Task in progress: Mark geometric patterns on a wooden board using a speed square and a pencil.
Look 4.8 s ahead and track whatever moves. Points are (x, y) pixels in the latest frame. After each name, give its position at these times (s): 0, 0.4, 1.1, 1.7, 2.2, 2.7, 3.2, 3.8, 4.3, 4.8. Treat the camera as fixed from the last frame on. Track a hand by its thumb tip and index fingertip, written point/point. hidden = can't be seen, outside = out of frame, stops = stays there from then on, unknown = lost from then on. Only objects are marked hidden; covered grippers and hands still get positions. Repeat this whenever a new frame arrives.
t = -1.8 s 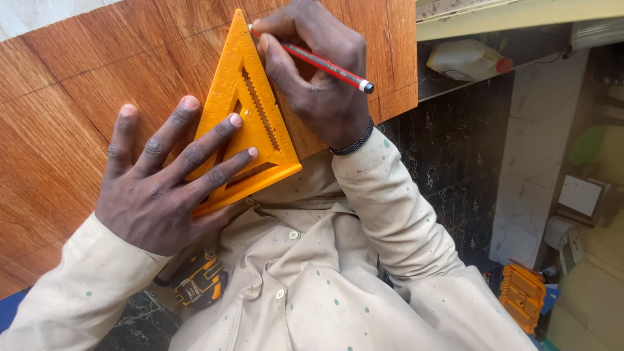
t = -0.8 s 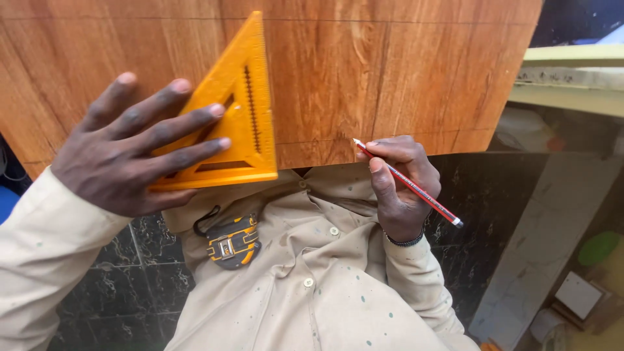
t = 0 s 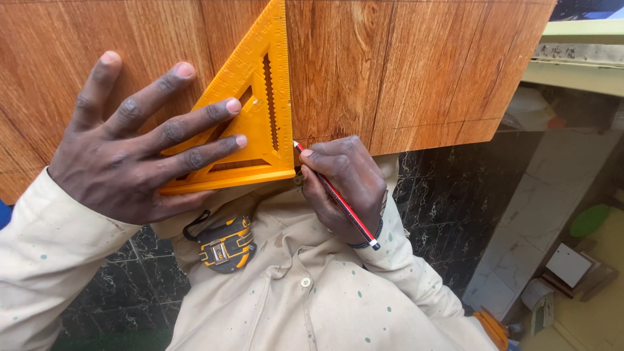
orange speed square: (249, 117) (251, 118) (249, 113) (250, 108) (250, 115) (235, 118) (226, 118) (211, 114) (194, 113) (194, 117)
red and black pencil: (336, 195) (340, 195) (351, 76) (365, 47) (340, 185) (331, 65) (416, 167) (446, 132) (383, 160) (381, 166)
wooden board: (273, 59) (273, 59) (273, 59) (273, 59) (273, 59) (273, 59) (281, 50) (296, 30) (309, 27) (304, 28)
left hand: (219, 200)/(244, 133) (220, 199)/(246, 135) (219, 192)/(245, 128) (217, 198)/(245, 122) (213, 201)/(244, 130) (211, 196)/(233, 131) (200, 190)/(220, 133) (205, 190)/(213, 125) (181, 204)/(193, 138) (175, 206)/(191, 134)
right hand: (306, 167)/(306, 158) (309, 165)/(308, 159) (303, 35)/(302, 35) (302, 7)/(306, 16) (304, 152)/(301, 149) (277, 17)/(277, 19) (366, 171)/(399, 124) (414, 141)/(426, 82) (372, 174)/(354, 110) (369, 171)/(353, 108)

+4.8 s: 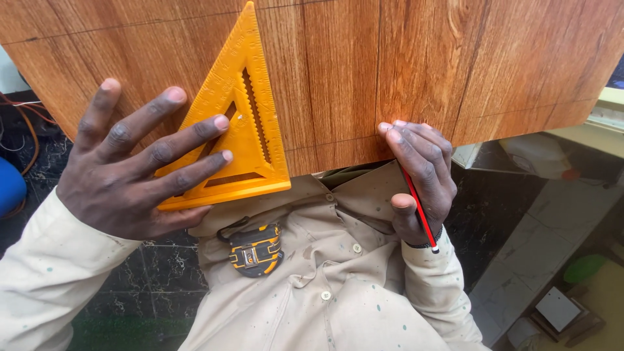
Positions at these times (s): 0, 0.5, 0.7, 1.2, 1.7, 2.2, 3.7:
orange speed square: (234, 132) (232, 135) (232, 135) (235, 133) (235, 131) (231, 134) (195, 153)
red and black pencil: (414, 197) (363, 217) (330, 218) (321, 212) (319, 209) (288, 102) (341, 246)
left hand: (207, 216)/(228, 148) (208, 213)/(229, 147) (206, 215)/(230, 146) (207, 216)/(234, 145) (210, 214)/(235, 143) (202, 220)/(231, 145) (179, 244)/(196, 158)
right hand: (404, 202)/(389, 138) (342, 204)/(339, 175) (303, 195)/(304, 180) (294, 188)/(295, 175) (291, 183)/(296, 170) (251, 60)/(255, 57) (312, 231)/(310, 169)

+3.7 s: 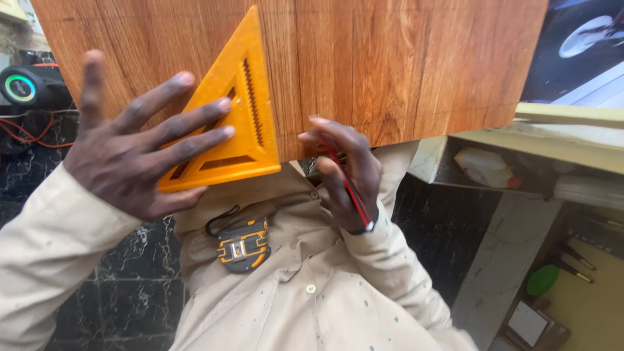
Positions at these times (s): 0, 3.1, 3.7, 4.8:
orange speed square: (232, 119) (159, 123) (170, 118) (181, 118)
red and black pencil: (345, 180) hidden (286, 170) (250, 168)
left hand: (210, 193)/(231, 124) (150, 190)/(146, 119) (155, 183)/(165, 122) (166, 176)/(174, 119)
right hand: (326, 163)/(321, 128) (367, 199)/(428, 197) (260, 156)/(256, 143) (229, 146)/(224, 138)

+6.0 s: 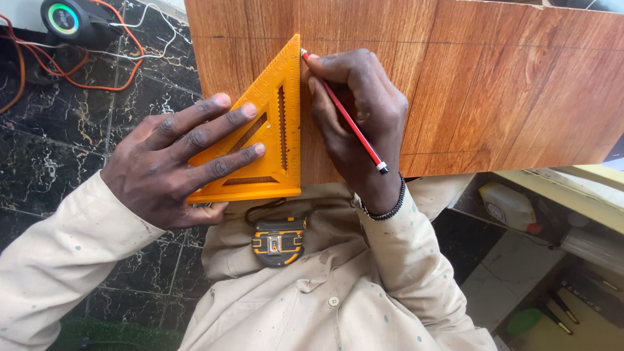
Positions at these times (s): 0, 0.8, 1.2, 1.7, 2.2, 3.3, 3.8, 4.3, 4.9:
orange speed square: (263, 141) (260, 139) (260, 138) (233, 203) (349, 325) (290, 95) (299, 87) (307, 81) (312, 72)
red and black pencil: (344, 111) (343, 102) (343, 189) (422, 289) (465, 333) (413, 186) (433, 171) (432, 162) (433, 158)
left hand: (239, 200)/(260, 147) (232, 200)/(257, 143) (231, 194)/(256, 142) (205, 258)/(228, 231) (279, 349)/(293, 301) (337, 106)/(272, 22) (342, 100)/(275, 19) (360, 114)/(276, 9) (361, 111)/outside
right hand: (311, 74)/(312, 70) (308, 61)/(308, 57) (312, 159)/(313, 159) (413, 278)/(385, 241) (459, 337)/(442, 301) (384, 158)/(380, 156) (398, 142)/(406, 132) (400, 132)/(406, 135) (399, 131)/(408, 131)

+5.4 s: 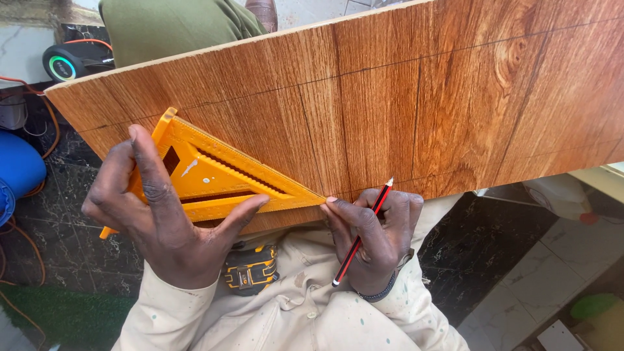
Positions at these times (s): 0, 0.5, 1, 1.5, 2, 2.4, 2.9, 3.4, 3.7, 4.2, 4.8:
orange speed square: (200, 181) (196, 186) (190, 194) (169, 238) (203, 243) (226, 232) (253, 206) (257, 202) (253, 193) (253, 190) (249, 206)
red and black pencil: (363, 232) (361, 235) (356, 243) (362, 277) (340, 321) (369, 295) (391, 263) (393, 260) (394, 251) (392, 249) (376, 260)
left hand: (266, 202)/(133, 132) (265, 205)/(132, 138) (259, 209)/(130, 144) (77, 242)/(71, 225) (186, 307)/(159, 305) (248, 231)/(153, 165) (266, 192)/(189, 146) (268, 186)/(196, 140) (265, 181)/(188, 135) (264, 181)/(191, 133) (263, 189)/(185, 146)
right hand: (326, 203)/(335, 204) (324, 207)/(333, 205) (321, 214)/(328, 211) (324, 247)/(329, 233) (312, 292)/(314, 264) (328, 270)/(342, 247) (360, 245)/(369, 228) (363, 243)/(374, 228) (363, 235)/(375, 224) (360, 233)/(370, 220) (331, 252)/(353, 223)

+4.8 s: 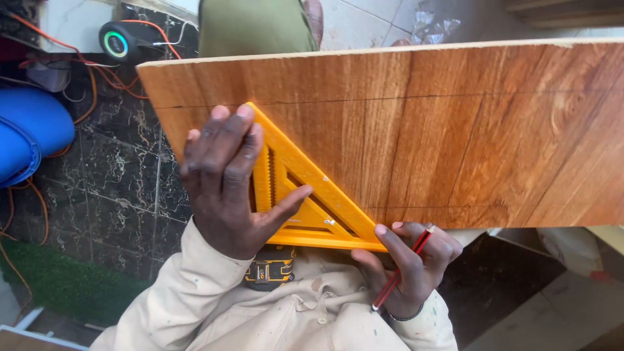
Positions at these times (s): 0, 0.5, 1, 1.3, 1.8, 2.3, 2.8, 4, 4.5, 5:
orange speed square: (295, 198) (294, 198) (292, 192) (288, 192) (283, 194) (277, 205) (275, 213) (277, 209) (258, 239) (313, 241)
red and black pencil: (404, 268) (397, 265) (414, 265) (413, 261) (408, 255) (326, 186) (298, 161) (400, 266) (370, 307) outside
wooden board: (405, 143) (405, 143) (405, 143) (405, 143) (405, 143) (405, 143) (405, 143) (405, 143) (405, 143) (426, 139)
left hand: (312, 185)/(255, 134) (310, 186)/(256, 133) (322, 203)/(249, 122) (321, 201)/(246, 122) (316, 202)/(245, 126) (306, 208)/(239, 130) (306, 212)/(235, 131) (310, 212)/(238, 132) (279, 252)/(206, 179) (187, 223)/(184, 198)
right hand: (360, 254)/(386, 231) (348, 255)/(374, 227) (394, 241)/(400, 218) (372, 229)/(376, 224) (364, 226)/(361, 220) (272, 162)/(274, 156) (241, 138)/(238, 134) (357, 238)/(356, 230) (351, 284)/(354, 269) (348, 344)/(352, 285)

